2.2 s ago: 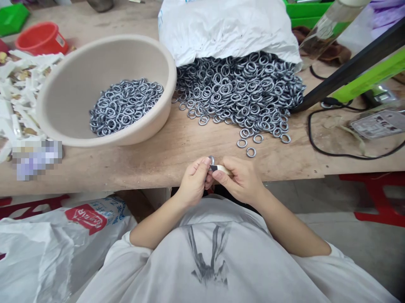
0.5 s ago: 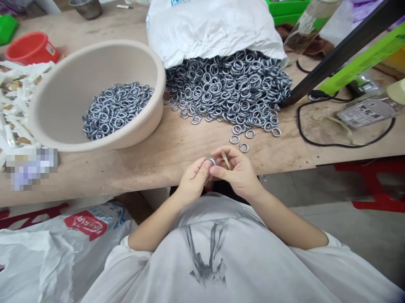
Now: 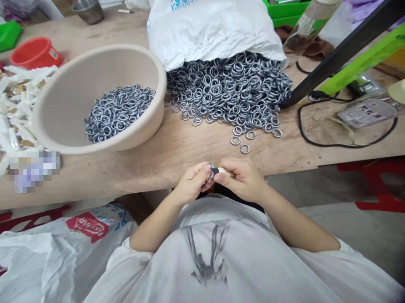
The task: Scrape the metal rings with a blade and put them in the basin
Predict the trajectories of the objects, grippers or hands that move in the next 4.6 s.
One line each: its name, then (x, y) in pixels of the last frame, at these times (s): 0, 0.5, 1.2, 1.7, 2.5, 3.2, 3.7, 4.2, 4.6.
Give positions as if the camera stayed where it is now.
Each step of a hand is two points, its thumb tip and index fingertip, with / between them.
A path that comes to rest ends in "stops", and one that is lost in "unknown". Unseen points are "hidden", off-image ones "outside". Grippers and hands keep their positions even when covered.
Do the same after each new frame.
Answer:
small blade with white handle: (221, 171) (240, 141) (224, 156) (219, 169) (231, 159) (220, 169) (237, 132) (231, 142) (232, 136)
bunch of metal rings: (209, 171) (207, 175) (210, 176) (208, 176) (210, 175) (208, 179) (201, 178) stops
metal ring: (235, 141) (226, 152) (214, 169) (211, 170) hidden hidden hidden hidden hidden
metal ring: (245, 149) (245, 149) (245, 149) (245, 149) (222, 167) (213, 165) hidden hidden hidden
left hand: (213, 165)/(207, 179) (210, 169)/(213, 175) (211, 162)/(213, 178) (213, 165)/(211, 181) (218, 161)/(215, 169) (215, 162)/(211, 176) (208, 168)/(211, 163) (207, 152)/(201, 166) (210, 155)/(202, 167)
right hand: (212, 177)/(232, 183) (234, 144)/(237, 142) (213, 162)/(215, 163) (217, 165)/(229, 176) (218, 162)/(213, 155) (215, 175)/(229, 182) (237, 136)/(239, 135) (228, 144)/(229, 139) (230, 140)/(230, 140)

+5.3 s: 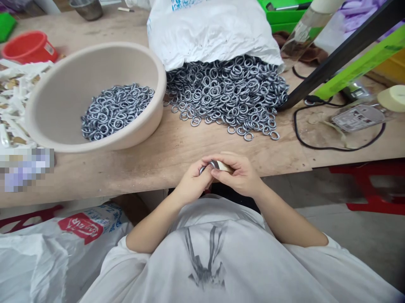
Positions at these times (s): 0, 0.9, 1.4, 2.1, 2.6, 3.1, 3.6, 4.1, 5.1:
small blade with white handle: (220, 166) (220, 171) (234, 130) (227, 146) (222, 157) (214, 164) (233, 131) (219, 137) (212, 164)
bunch of metal rings: (204, 170) (204, 177) (205, 180) (197, 166) (204, 181) (203, 179) (198, 181) (192, 173) (200, 176)
left hand: (218, 162)/(214, 171) (210, 161)/(206, 173) (214, 172)/(211, 183) (211, 154)/(213, 161) (217, 159)/(212, 169) (210, 156)/(206, 165) (208, 162)/(206, 168) (198, 149)/(196, 162) (203, 150)/(204, 162)
right hand: (209, 172)/(205, 165) (213, 175)/(227, 181) (225, 134)/(231, 133) (217, 151)/(219, 162) (212, 161)/(214, 155) (211, 168)/(221, 176) (222, 133)/(228, 131) (207, 141)/(209, 148) (207, 169)/(218, 175)

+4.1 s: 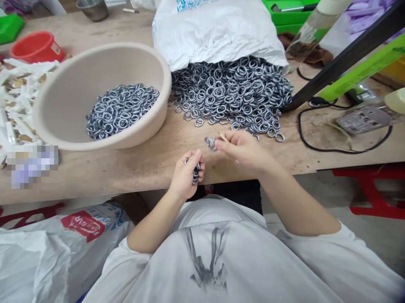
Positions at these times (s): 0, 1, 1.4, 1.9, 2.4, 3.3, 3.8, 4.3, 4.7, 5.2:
small blade with white handle: (223, 137) (216, 164) (223, 154) (218, 155) (237, 129) (230, 152) (232, 153) (219, 161) (213, 164) (224, 135)
bunch of metal rings: (196, 173) (204, 176) (207, 176) (219, 189) hidden hidden hidden hidden hidden hidden
metal ring: hidden hidden hidden hidden hidden (218, 153) (210, 162) (208, 162) (208, 163) (202, 156)
metal ring: hidden hidden hidden hidden hidden (225, 137) (225, 137) (225, 137) (225, 137) (220, 149)
left hand: (203, 149)/(199, 162) (207, 150)/(208, 162) (215, 164)/(211, 179) (224, 180)/(216, 194) unknown
right hand: (211, 141)/(213, 148) (211, 169)/(222, 175) (221, 155)/(233, 166) (218, 160)/(234, 169) (235, 133)/(235, 127) (214, 155)/(220, 157) (216, 159)/(222, 161) (212, 165)/(214, 166) (213, 162)/(222, 172) (222, 139)/(222, 139)

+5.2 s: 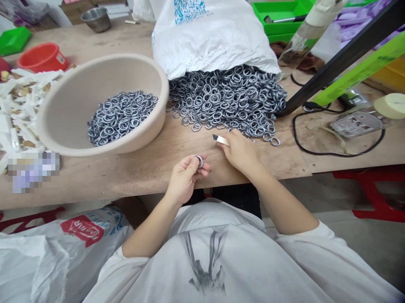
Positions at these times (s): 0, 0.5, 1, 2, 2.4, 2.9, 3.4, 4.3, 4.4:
small blade with white handle: (221, 140) (220, 153) (216, 168) (223, 152) (221, 159) (211, 171) (211, 171) (225, 149) (220, 155)
bunch of metal rings: hidden (208, 171) (206, 171) (207, 176) (206, 170) (204, 170) (206, 168) (200, 175) (205, 180)
metal ring: (216, 153) (210, 165) (208, 163) hidden hidden hidden hidden hidden hidden
metal ring: (227, 147) (227, 147) (227, 147) (213, 163) (207, 161) (207, 163) (208, 163) hidden hidden
metal ring: hidden hidden hidden (231, 132) (231, 132) (231, 132) (231, 132) (214, 163) (209, 167)
left hand: (202, 158)/(204, 161) (214, 161)/(211, 174) (212, 166)/(205, 172) (209, 155)/(215, 170) (208, 157)/(209, 167) (207, 155)/(203, 172) (209, 156)/(204, 172) (204, 154)/(209, 170) (210, 154)/(215, 174)
right hand: (219, 143)/(220, 143) (211, 156)/(209, 160) (212, 172)/(225, 178) (216, 154)/(217, 161) (212, 158)/(213, 163) (208, 174)/(213, 181) (207, 176)/(216, 182) (215, 151)/(215, 159) (212, 158)/(213, 165)

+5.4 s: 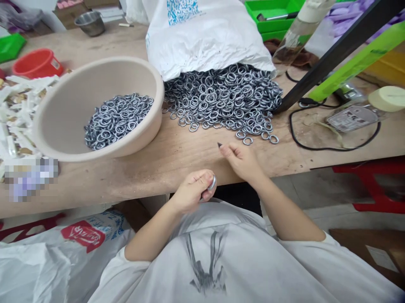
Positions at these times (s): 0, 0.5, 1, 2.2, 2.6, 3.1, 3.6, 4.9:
small blade with white handle: (220, 146) (240, 135) (221, 154) (236, 139) (223, 151) (221, 155) (227, 154) (253, 142)
bunch of metal rings: (210, 185) (195, 171) (204, 170) (197, 174) (203, 168) (201, 168) (204, 180) (200, 172)
left hand: (210, 167)/(205, 185) (200, 159)/(204, 162) (206, 154)/(205, 169) (206, 156)/(204, 163) (216, 163)/(215, 158) (214, 160)/(211, 172) (214, 157)/(208, 175) (206, 160)/(209, 160)
right hand: (220, 148)/(230, 160) (231, 136)/(231, 141) (211, 159)/(215, 162) (233, 141)/(235, 137) (218, 155)/(219, 158) (211, 164)/(215, 167) (216, 157)/(220, 166) (246, 143)/(247, 142)

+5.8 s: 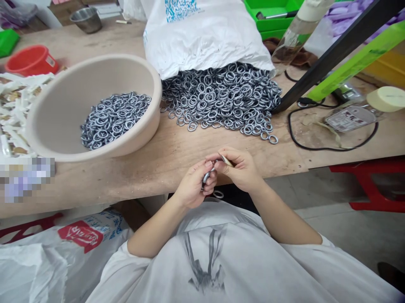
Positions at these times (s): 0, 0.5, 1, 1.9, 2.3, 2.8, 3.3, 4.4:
small blade with white handle: (225, 160) (213, 169) (226, 146) (226, 155) (227, 154) (225, 155) (217, 149) (215, 155)
bunch of metal rings: (206, 178) (204, 177) (92, 102) hidden hidden hidden hidden hidden
metal ring: hidden hidden hidden hidden (215, 160) (211, 171) (214, 182) (205, 168)
left hand: (216, 161)/(211, 173) (213, 160)/(206, 174) (105, 109)/(97, 94) (206, 140)/(206, 140) (215, 158)/(211, 164) (213, 163)/(209, 178) (215, 172)/(210, 187) (205, 158)/(204, 174)
right hand: (213, 162)/(208, 162) (208, 172)/(220, 179) (224, 148)/(231, 160) (220, 155)/(224, 159) (214, 159)/(216, 162) (216, 160)/(218, 164) (216, 152)/(221, 165) (206, 158)/(207, 159)

